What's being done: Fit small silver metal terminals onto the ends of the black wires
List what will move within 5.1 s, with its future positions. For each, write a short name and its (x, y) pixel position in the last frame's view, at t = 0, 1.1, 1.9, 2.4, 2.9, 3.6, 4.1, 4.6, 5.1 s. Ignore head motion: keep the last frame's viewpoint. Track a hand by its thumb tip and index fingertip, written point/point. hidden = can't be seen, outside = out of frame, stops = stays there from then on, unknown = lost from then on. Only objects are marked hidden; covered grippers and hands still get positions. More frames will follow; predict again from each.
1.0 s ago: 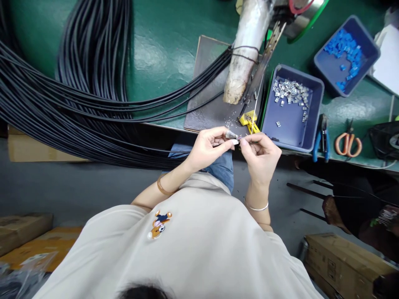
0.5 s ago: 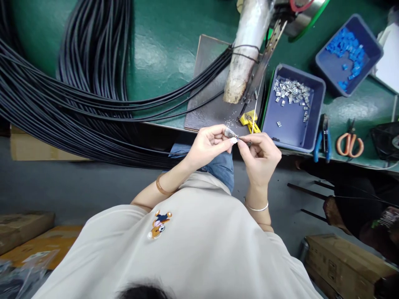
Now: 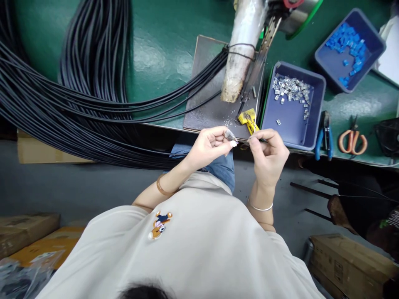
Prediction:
small metal-tipped connector: (230, 136) (213, 125) (226, 133) (229, 134) (232, 140) (226, 129) (227, 122) (228, 118) (228, 130)
thin silver metal pin: (245, 139) (284, 113) (288, 118) stops
slim dark hand tool: hidden hidden hidden hidden (386, 189) (241, 140) (251, 133) (251, 130) (244, 139)
left hand: (242, 147)/(232, 146) (223, 130)/(218, 131) (236, 142)/(232, 136) (236, 140)/(234, 136) (240, 148)/(237, 144) (236, 135)/(234, 135) (238, 127)/(234, 126) (239, 122)/(234, 122) (241, 151)/(236, 150)
right hand: (251, 138)/(251, 139) (279, 122)/(282, 125) (313, 123)/(314, 119) outside (361, 176)/(345, 170) (237, 137)/(233, 141) (238, 129)/(235, 135) (240, 125)/(236, 129) (234, 138)/(234, 136)

